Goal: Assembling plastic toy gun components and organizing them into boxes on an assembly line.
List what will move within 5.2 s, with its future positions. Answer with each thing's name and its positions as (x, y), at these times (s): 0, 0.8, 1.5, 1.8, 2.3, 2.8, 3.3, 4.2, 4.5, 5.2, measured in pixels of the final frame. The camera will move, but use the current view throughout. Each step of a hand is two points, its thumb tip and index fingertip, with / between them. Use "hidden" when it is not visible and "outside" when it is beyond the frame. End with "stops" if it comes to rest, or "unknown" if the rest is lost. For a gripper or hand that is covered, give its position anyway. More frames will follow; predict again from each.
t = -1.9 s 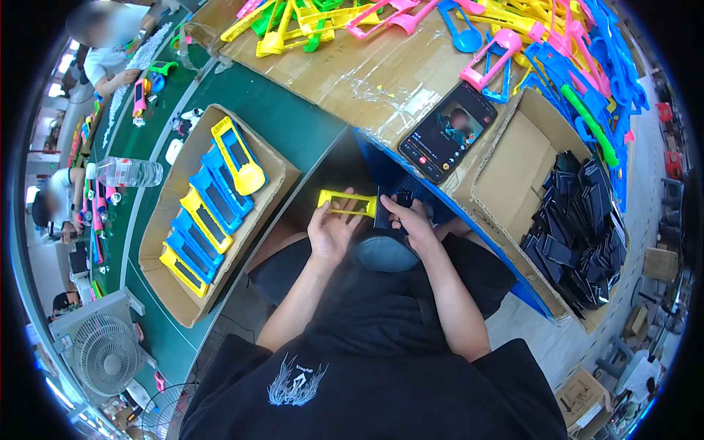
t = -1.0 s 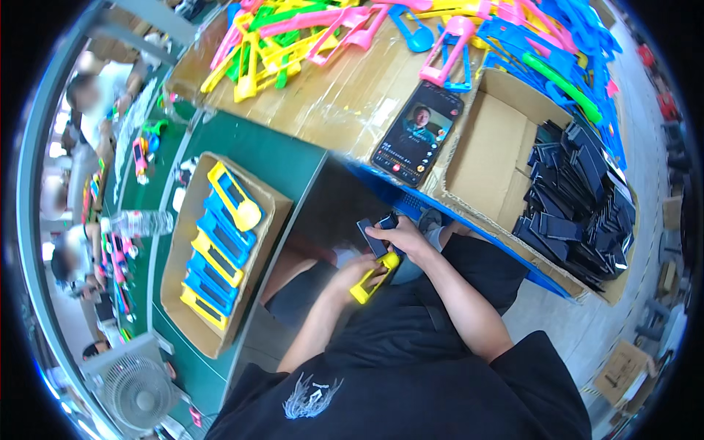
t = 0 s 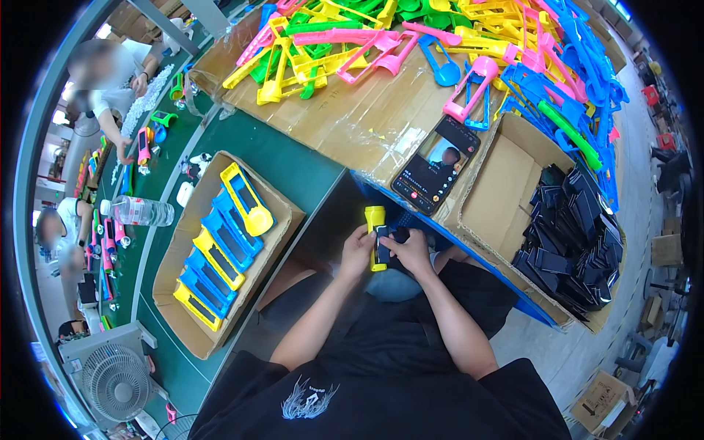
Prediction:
yellow plastic shell: (376, 235) (374, 236) (379, 234) (380, 236) (381, 234) (381, 236) (379, 228) (363, 228) (360, 237) (166, 345)
black rectangular panel: (383, 245) (377, 245) (379, 244) (376, 244) (376, 245) (375, 246) (371, 241) (363, 231) (362, 241) hidden
left hand: (373, 234)/(376, 226) (374, 233)/(377, 224) (375, 232)/(379, 222) (373, 232)/(382, 227) (373, 234)/(382, 233) (370, 231)/(381, 231) (371, 234)/(373, 229) (372, 233)/(368, 226) (369, 240)/(364, 235) (190, 336)/(178, 332)
right hand: (381, 240)/(391, 244) (378, 239)/(386, 241) (380, 242)/(392, 228) (376, 241)/(389, 224) (376, 236)/(389, 221) (378, 232)/(390, 221) (382, 231)/(393, 225) (372, 250)/(387, 248) stops

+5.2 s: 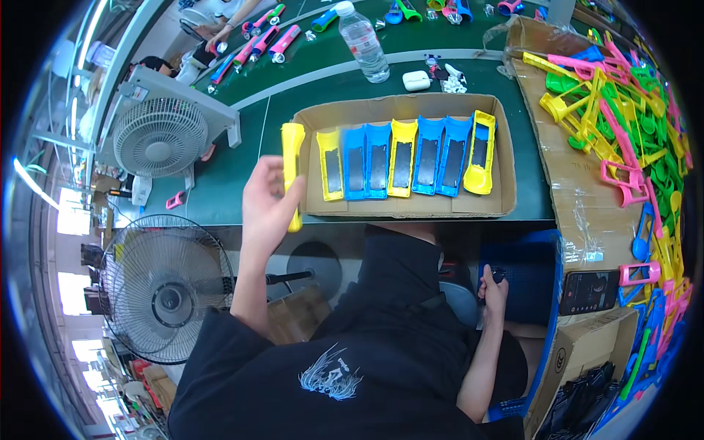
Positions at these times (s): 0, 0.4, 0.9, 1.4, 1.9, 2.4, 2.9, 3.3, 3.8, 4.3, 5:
yellow plastic shell: (293, 174) (310, 153) (324, 151) (309, 160) (320, 153) stops
left hand: (309, 184)/(298, 168) (317, 165)/(306, 151) (330, 162)/(322, 144) (316, 164)/(308, 153) (328, 162)/(318, 142) (330, 164)/(317, 139) (360, 177)/(361, 136) (360, 185)/(367, 141) (367, 196)/(382, 149) (402, 205)/(427, 170) (445, 198)/(464, 159)

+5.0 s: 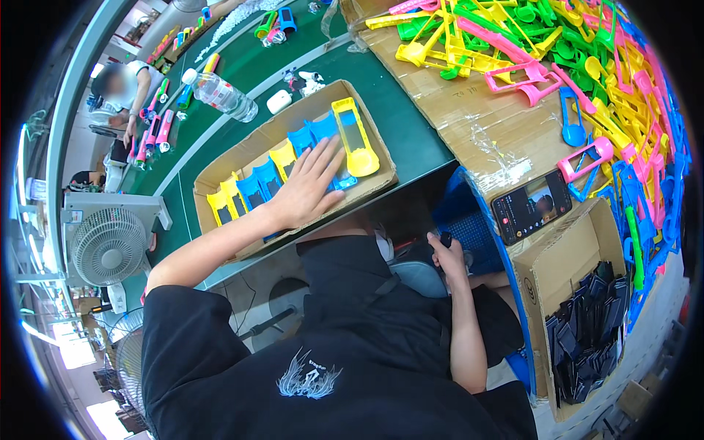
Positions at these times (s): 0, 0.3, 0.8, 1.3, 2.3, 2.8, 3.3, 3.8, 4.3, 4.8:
yellow plastic shell: (354, 137) (354, 137) (338, 119) (402, 250) (431, 227) (431, 223) (436, 228) (438, 225) (439, 227) (432, 235)
left hand: (341, 192)/(342, 149) (338, 178)/(341, 138) (316, 130)/(328, 116) (404, 242)/(411, 239) (439, 231)/(440, 228) (433, 221)/(438, 220) (436, 224)/(443, 216) (436, 223)/(442, 212) (435, 226)/(443, 215) (426, 227)/(435, 227)
right hand: (431, 235)/(433, 244) (428, 232)/(431, 243) (437, 232)/(439, 237) (435, 233)/(432, 231) (452, 226)/(445, 231) (442, 229)/(442, 233) (439, 232)/(444, 235) (443, 227)/(442, 233) (438, 228)/(445, 226) (434, 227)/(451, 217)

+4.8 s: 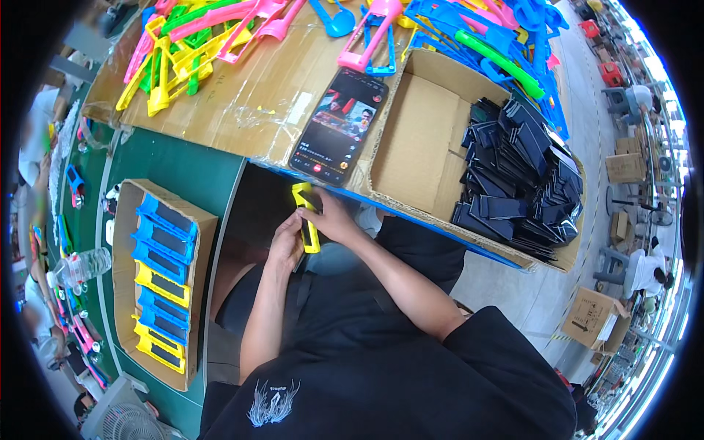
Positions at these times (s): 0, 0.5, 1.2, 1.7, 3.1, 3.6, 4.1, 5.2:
yellow plastic shell: (307, 218) (301, 210) (304, 212) (306, 212) (293, 213) (306, 215) (292, 208) (272, 259)
stack of black panels: (315, 202) hidden hidden hidden (319, 212) (320, 204) (330, 196) (328, 196)
black rectangular panel: (307, 230) (306, 228) (305, 225) hidden (291, 217) (302, 225) hidden hidden
left hand: (298, 214)/(307, 207) (297, 214)/(298, 204) (299, 212)/(300, 202) (299, 213)/(306, 206) (297, 214)/(293, 203) (304, 213)/(304, 198) (302, 217)/(300, 204) (277, 257)/(265, 247)
right hand: (300, 212)/(309, 189) (302, 210)/(310, 190) (304, 207)/(312, 188) (303, 210)/(314, 200) (300, 227)/(304, 222) (303, 210)/(310, 198) (306, 206)/(309, 203) (317, 199)/(313, 204)

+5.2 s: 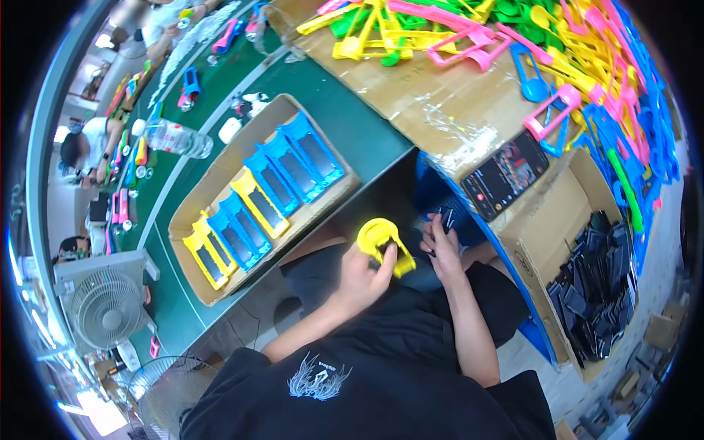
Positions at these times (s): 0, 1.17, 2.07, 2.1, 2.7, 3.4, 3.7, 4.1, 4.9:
yellow plastic shell: (385, 244) (301, 142) stops
pink plastic shell: (460, 44) (460, 44) (460, 44) (460, 44) (418, 59) (411, 218) (412, 217) (414, 215) (419, 220)
stack of black panels: (444, 219) (414, 232) (409, 229) (409, 230) (416, 229) (435, 226) (434, 227) (435, 226) (438, 221)
left hand: (389, 245)/(384, 231) (486, 167)/(501, 154) (516, 119)/(514, 73) (513, 102)/(505, 62) (424, 82)/(412, 61) (405, 212)/(407, 209) (409, 214)/(413, 209) (413, 215)/(418, 207) (413, 216)/(422, 211)
right hand: (435, 216)/(427, 218) (408, 229)/(409, 231) (398, 233)/(408, 232) (399, 233)/(408, 232) (411, 224)/(408, 227) (418, 224)/(415, 225) (413, 225)/(415, 225) (417, 223)/(419, 223) (420, 216)/(429, 210)

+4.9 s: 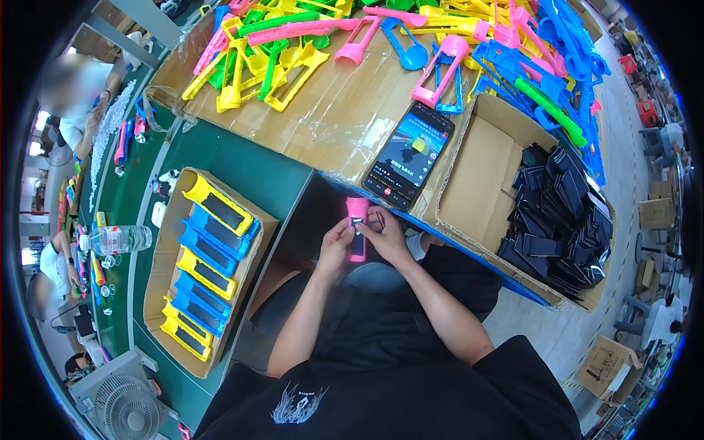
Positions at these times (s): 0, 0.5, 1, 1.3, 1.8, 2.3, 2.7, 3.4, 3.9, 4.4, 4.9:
pink plastic shell: (357, 229) (360, 228) (347, 225) (343, 225) (344, 221) (332, 227) (325, 229) (186, 247) (206, 242) stops
yellow plastic shell: (295, 76) (295, 76) (295, 76) (295, 76) (295, 76) (295, 76) (295, 76) (295, 76) (295, 76) (284, 90) (292, 49)
stack of black panels: (376, 222) hidden hidden hidden (366, 239) (357, 246) (360, 241) (365, 236) (368, 239) (369, 242) (359, 240)
black rectangular panel: (357, 238) (357, 236) (346, 229) (342, 229) (343, 225) (335, 232) (331, 231) (196, 247) (208, 243) (220, 239) (220, 239)
left hand: (352, 226)/(360, 217) (352, 228)/(356, 221) (342, 221)/(343, 213) (345, 224)/(343, 217) (352, 223)/(347, 211) (334, 224)/(339, 217) (327, 229)/(323, 221) (188, 241)/(180, 226) (257, 210)/(230, 179) (348, 70)/(329, 51) (289, 72)/(288, 75)
right hand: (357, 225)/(364, 215) (360, 223)/(371, 220) (351, 245)/(359, 243) (349, 246)/(362, 245) (350, 245)/(354, 242) (344, 248)/(340, 252) (346, 245)/(346, 250) (363, 222)/(353, 225) (361, 229)/(352, 232) (362, 226)/(355, 231) (350, 231)/(346, 230)

